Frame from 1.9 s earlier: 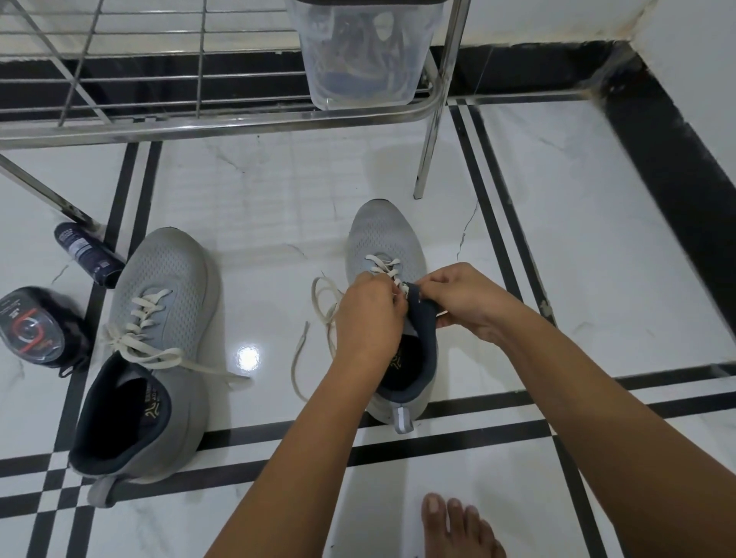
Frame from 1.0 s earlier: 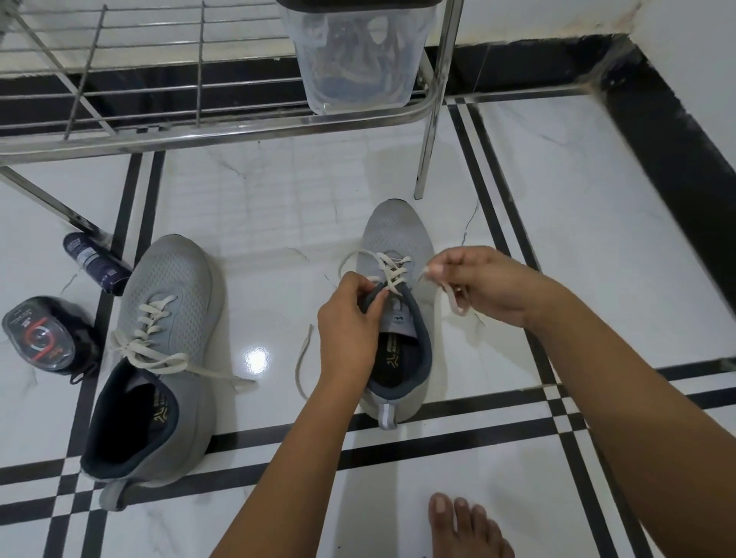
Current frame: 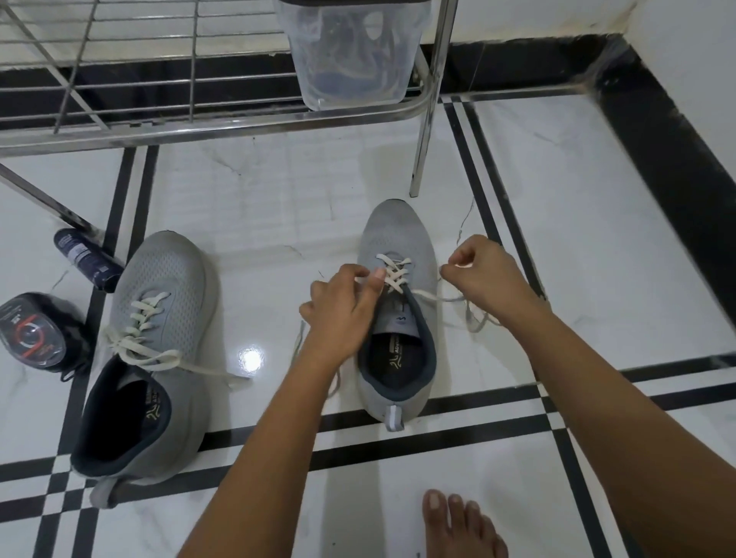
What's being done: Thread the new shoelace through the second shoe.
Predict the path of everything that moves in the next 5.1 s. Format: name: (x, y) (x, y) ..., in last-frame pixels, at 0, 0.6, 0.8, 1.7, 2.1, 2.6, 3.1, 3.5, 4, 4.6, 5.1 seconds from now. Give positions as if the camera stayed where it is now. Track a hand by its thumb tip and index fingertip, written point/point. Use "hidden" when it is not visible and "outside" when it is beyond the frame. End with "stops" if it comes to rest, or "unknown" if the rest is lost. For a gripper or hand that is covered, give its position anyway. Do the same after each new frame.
cream shoelace: (398, 278) (398, 278) (401, 276) (399, 273) (397, 271) (395, 277) (394, 276) (395, 273) (398, 270) (398, 263) (393, 275)
left hand: (384, 270)/(374, 282) (395, 275)/(399, 259) (388, 265)/(393, 271) (338, 227)/(339, 242) (358, 242)/(355, 258) (388, 280)/(388, 276) (410, 296)/(408, 295) (414, 293)/(413, 294) (396, 300)/(380, 266) (396, 278)/(393, 272) (375, 302)/(370, 283)
right hand: (444, 268)/(451, 270) (408, 277)/(399, 294) (415, 283)/(419, 295) (429, 269)/(420, 290) (423, 265)/(420, 286) (396, 294)/(411, 298) (423, 304)/(420, 306) (425, 295)/(421, 304) (458, 259)/(454, 265) (413, 293)/(409, 290) (463, 256)/(464, 251)

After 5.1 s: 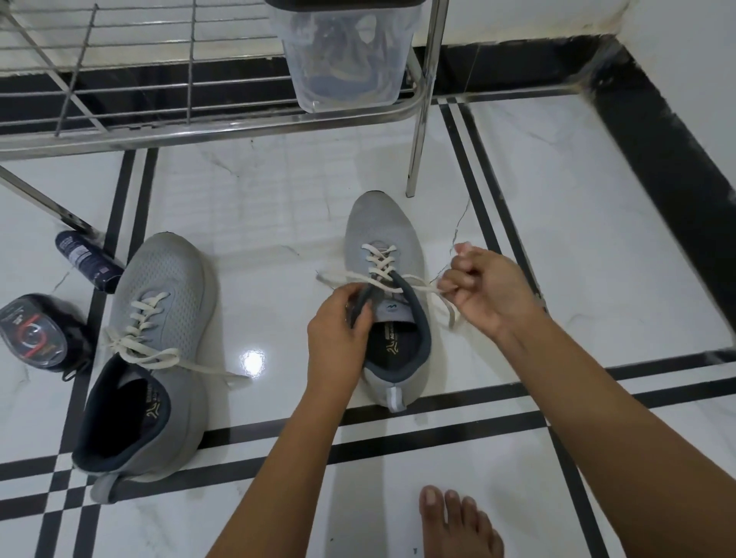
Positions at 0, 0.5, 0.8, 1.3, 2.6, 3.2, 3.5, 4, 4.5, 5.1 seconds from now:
left hand: (372, 300)/(366, 282) (363, 295)/(368, 276) (360, 293)/(364, 277) (386, 271)/(373, 272) (365, 249)/(367, 275) (375, 258)/(373, 272) (385, 292)/(373, 284) (362, 288)/(368, 290) (305, 266)/(306, 258) (254, 271)/(266, 271)
right hand: (457, 254)/(458, 249) (459, 232)/(468, 244) (438, 276)/(457, 275) (415, 268)/(420, 281) (405, 257)/(398, 259) (374, 267)/(367, 263) (394, 273)/(393, 274) (380, 279)/(379, 279) (401, 288)/(414, 291) (408, 282)/(421, 295)

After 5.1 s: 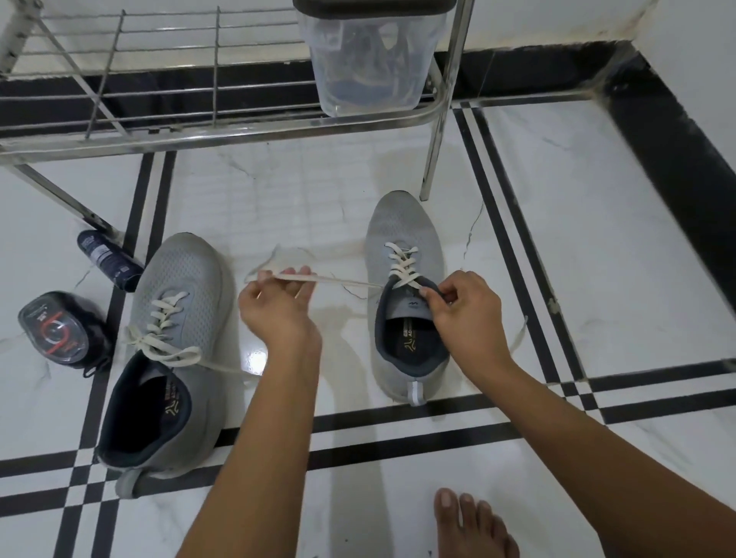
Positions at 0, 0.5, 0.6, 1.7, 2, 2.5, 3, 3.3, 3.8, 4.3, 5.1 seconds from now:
grey sneaker: (407, 299) (405, 301) (405, 300) (404, 303) (401, 302) (400, 305) (402, 299) (402, 301) (400, 300) (399, 301) (403, 272)
cream shoelace: (397, 274) (400, 272) (400, 272) (397, 256) (396, 251) (396, 257) (392, 257) (395, 263) stops
left hand: (273, 272)/(284, 272) (372, 279)/(382, 288) (381, 275)/(384, 282) (382, 246)/(381, 274) (403, 258)/(403, 267) (402, 257)/(398, 263) (393, 258)/(397, 267) (397, 264)/(400, 279) (385, 271)/(386, 284) (383, 269)/(386, 281) (380, 256)/(384, 265)
right hand: (425, 285)/(438, 299) (426, 283)/(431, 326) (426, 273)/(422, 311) (404, 260)/(400, 258) (398, 264)/(410, 248) (406, 273)/(403, 262) (405, 271)/(390, 256) (416, 253)/(408, 261) (454, 227)/(433, 247) (414, 250)/(405, 258) (410, 239)/(400, 250)

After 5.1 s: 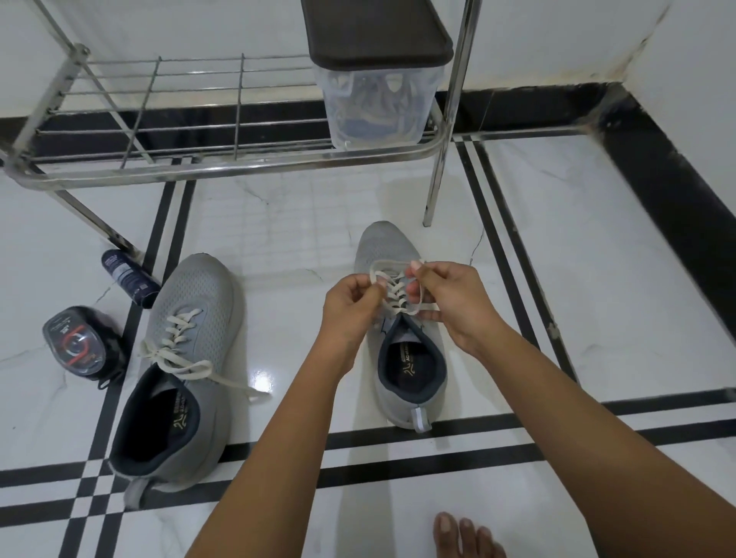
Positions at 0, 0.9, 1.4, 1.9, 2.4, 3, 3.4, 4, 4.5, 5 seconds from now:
cream shoelace: (397, 289) (402, 198) (418, 190) (420, 181) (416, 185) (395, 292) stops
left hand: (383, 277)/(386, 285) (408, 58)/(425, 56) (439, 11)/outside outside outside (388, 294)/(384, 291) (392, 303)/(395, 307) (399, 305)/(391, 301) (392, 304)/(389, 292) (390, 287)/(391, 309)
right hand: (411, 261)/(402, 271) (416, 55)/(395, 41) (449, 29)/(445, 6) (456, 0)/outside outside (400, 321)/(411, 308) (410, 305)/(408, 304) (404, 309)/(418, 301) (413, 298)/(418, 303) (414, 294)/(415, 301)

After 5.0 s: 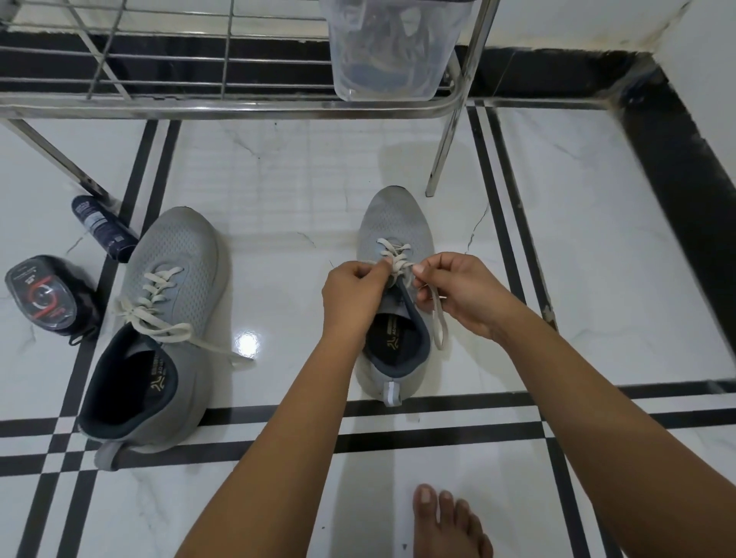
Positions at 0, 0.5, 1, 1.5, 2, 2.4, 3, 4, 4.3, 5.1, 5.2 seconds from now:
grey sneaker: (394, 297) (406, 284) stops
cream shoelace: (398, 266) (396, 267) (397, 275) (409, 265) (427, 147) (438, 140) (436, 138) (438, 144) (437, 146) (439, 134) (440, 136)
left hand: (388, 259)/(387, 282) (372, 253)/(374, 265) (346, 267)/(347, 265) (395, 171)/(411, 193) outside outside outside outside outside outside outside
right hand: (412, 269)/(413, 276) (423, 270)/(417, 282) (429, 283)/(425, 293) (447, 184)/(447, 177) outside outside outside outside outside outside outside

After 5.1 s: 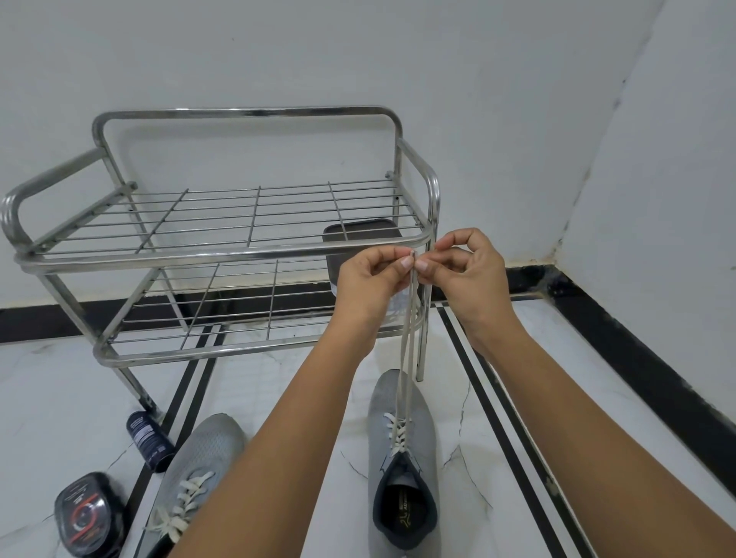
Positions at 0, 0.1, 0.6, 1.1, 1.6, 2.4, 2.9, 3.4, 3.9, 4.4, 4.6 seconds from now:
cream shoelace: (405, 362) (406, 363) (406, 362) (405, 362) (396, 432) (396, 442) (398, 438) (404, 430) (396, 428) stops
left hand: (410, 261)/(415, 254) (411, 260)/(416, 254) (412, 260)/(418, 253) (411, 260)/(416, 253) (377, 320)/(381, 317) (391, 465)/(379, 475) (359, 429)/(370, 441) (383, 446)/(394, 429) (397, 415)/(391, 396) (397, 425)/(396, 406) (394, 433)/(401, 425)
right hand: (415, 260)/(437, 246) (416, 260)/(438, 246) (417, 261)/(439, 247) (417, 260)/(438, 245) (428, 325)/(420, 316) (406, 446)/(410, 455) (421, 441)/(420, 448) (413, 418)/(407, 420) (399, 425)/(386, 422) (395, 424)/(388, 424) (396, 426)/(395, 422)

